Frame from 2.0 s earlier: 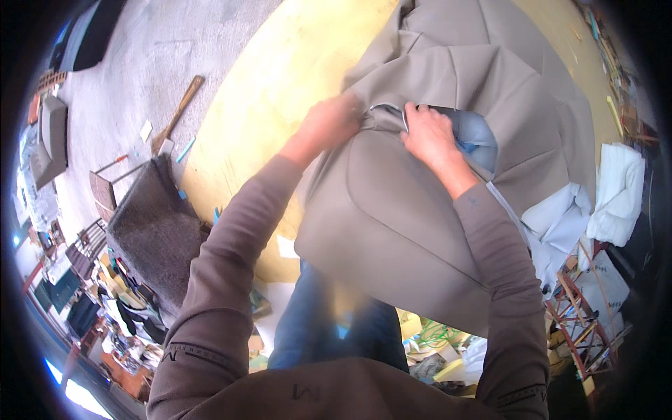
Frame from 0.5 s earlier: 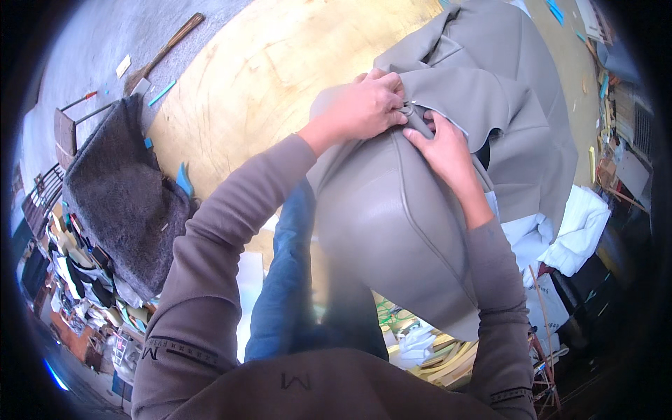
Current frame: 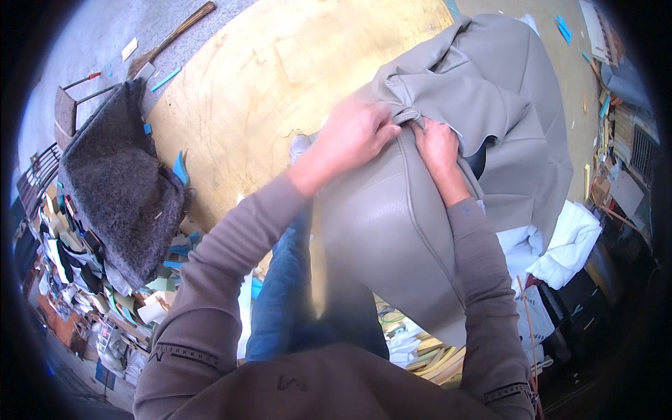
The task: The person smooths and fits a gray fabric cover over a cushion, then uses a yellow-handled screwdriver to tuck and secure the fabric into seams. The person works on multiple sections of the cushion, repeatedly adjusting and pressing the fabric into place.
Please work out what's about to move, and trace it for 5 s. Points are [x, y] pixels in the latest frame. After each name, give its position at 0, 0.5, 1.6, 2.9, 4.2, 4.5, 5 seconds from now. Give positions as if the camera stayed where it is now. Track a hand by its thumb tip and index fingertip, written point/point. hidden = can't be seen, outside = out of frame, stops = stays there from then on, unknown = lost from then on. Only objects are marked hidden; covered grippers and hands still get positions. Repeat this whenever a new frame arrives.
gray fabric cover with white lining: [446, 173] [439, 174] [443, 174] [406, 177] [411, 175] [427, 169] [418, 164]
left hand: [398, 132]/[383, 130] [399, 130]/[387, 134] [400, 141]/[384, 146] [351, 192]/[336, 172] [341, 180]/[334, 176] [346, 170]/[341, 171] [338, 162]/[335, 162]
right hand: [412, 121]/[419, 119] [407, 119]/[412, 110] [418, 129]/[421, 116] [401, 129]/[383, 105] [363, 147]/[355, 148] [357, 148]/[351, 145] [351, 142]/[351, 142]

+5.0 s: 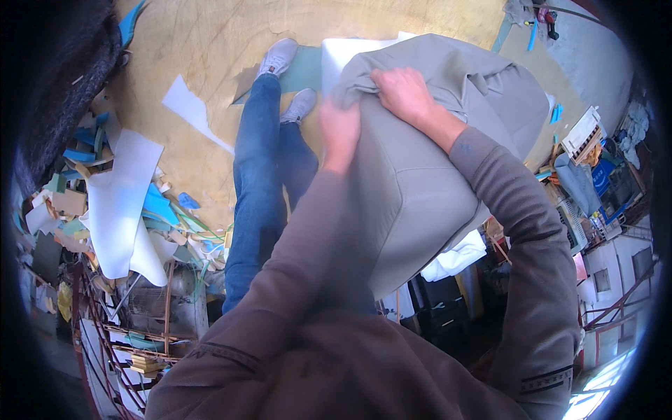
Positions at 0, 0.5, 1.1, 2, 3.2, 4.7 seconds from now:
gray fabric cover with white lining: [436, 147] [429, 142] [431, 149] [440, 161] [424, 157] [440, 169]
left hand: [354, 97]/[344, 93] [353, 91]/[345, 88] [348, 91]/[339, 85] [426, 89]/[429, 79] [437, 104]/[417, 86] [379, 97]/[396, 114]
right hand: [381, 86]/[379, 85] [380, 83]/[375, 82] [377, 87]/[372, 74] [435, 133]/[452, 122] [431, 124]/[436, 125] [444, 111]/[450, 118]

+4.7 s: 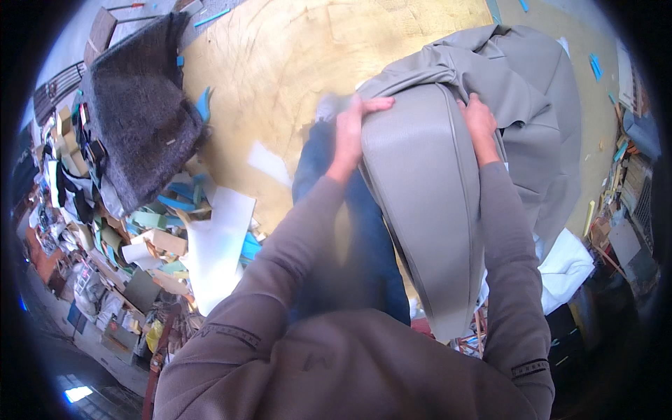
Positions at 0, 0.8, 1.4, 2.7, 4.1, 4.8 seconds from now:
gray fabric cover with white lining: [467, 147] [474, 165] [487, 220] [470, 299] [474, 252] [456, 195]
left hand: [354, 95]/[388, 106] [364, 120]/[387, 111] [375, 108]/[378, 90] [442, 303]/[459, 301] [460, 250]/[462, 231] [462, 184]/[469, 171]
right hand: [458, 98]/[471, 104] [463, 114]/[463, 99] [412, 137]/[451, 130] [441, 320]/[441, 313] [456, 307]/[452, 302] [463, 272]/[471, 264]

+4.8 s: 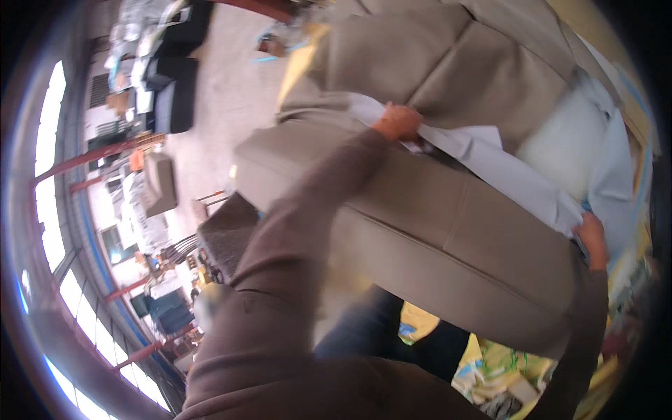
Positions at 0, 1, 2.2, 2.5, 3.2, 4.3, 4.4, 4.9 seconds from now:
gray fabric cover with white lining: [441, 157] [448, 176] [446, 194] [434, 199] [448, 214] [449, 153] [451, 144] [416, 136]
left hand: [417, 144]/[418, 127] [429, 162]/[407, 167] [430, 136]/[425, 121] [372, 115]/[375, 106] [376, 114]/[381, 110] [482, 189]/[471, 183] [469, 183]/[462, 181] [305, 152]/[310, 150]
right hand: [571, 232]/[576, 214] [489, 195]/[492, 176] [525, 183]/[528, 173] [552, 225]/[558, 203] [548, 201]/[557, 196] [545, 184]/[557, 162] [523, 191]/[532, 171] [513, 226]/[515, 220]

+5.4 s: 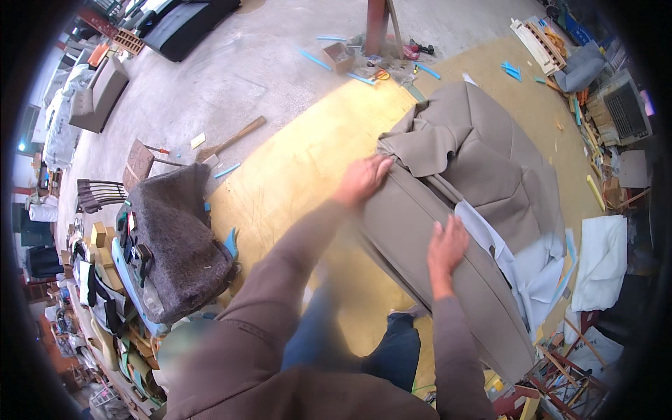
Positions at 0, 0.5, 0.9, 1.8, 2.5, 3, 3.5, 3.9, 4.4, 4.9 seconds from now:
gray fabric cover with white lining: [467, 215] [438, 198] [461, 192] stops
green and black work glove: hidden [123, 228] [123, 228] hidden [168, 110] [280, 46] [335, 19] [346, 34] [388, 57] [426, 81]
left hand: [390, 163]/[385, 162] [338, 237]/[336, 243] [229, 289]/[231, 291] [138, 221]/[140, 233] [162, 131]/[161, 130] [257, 64]/[254, 65] [311, 20]/[313, 25] [330, 30]/[333, 31] [363, 54]/[357, 54] [416, 69]/[408, 69]
right hand: [438, 226]/[452, 217] [441, 199]/[451, 195] [461, 202]/[470, 205] [276, 190]/[285, 194] [171, 121]/[177, 131] [262, 58]/[262, 72] [323, 27]/[322, 40] [338, 59]/[332, 61] [397, 61]/[387, 62] [434, 86]/[423, 85]

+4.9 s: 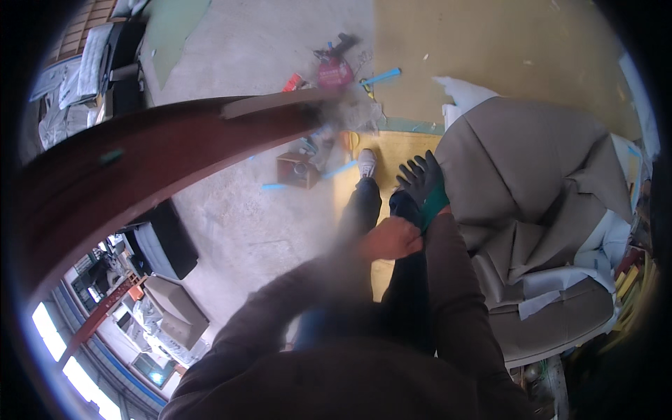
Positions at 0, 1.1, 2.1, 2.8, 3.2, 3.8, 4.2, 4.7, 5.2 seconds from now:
gray fabric cover with white lining: [536, 226] [536, 226] [536, 226] [536, 226] [536, 226] [536, 226] [536, 226] [535, 271] [562, 314]
yellow-handled screwdriver: [369, 91] [381, 117] [410, 321] [431, 412] [468, 408] [556, 383] [599, 307] [600, 306] [602, 312]
green and black work glove: [424, 189] [422, 198] [375, 369] [416, 414] [451, 412] [543, 387] [586, 327] stops
left hand: [416, 244]/[406, 243] [371, 130]/[369, 132] [396, 333]/[409, 324] [428, 414]/[431, 408] [502, 365]/[512, 361] [538, 325]/[540, 314] [537, 327]/[533, 321] [553, 264]/[552, 251] [560, 339]/[560, 334]
right hand: [429, 156]/[414, 155] [413, 175]/[408, 170] [373, 358]/[381, 353] [432, 415]/[436, 404] [460, 411]/[467, 402] [551, 378]/[558, 376] [587, 317]/[597, 313] [588, 314]/[596, 308] [587, 320]/[595, 312]

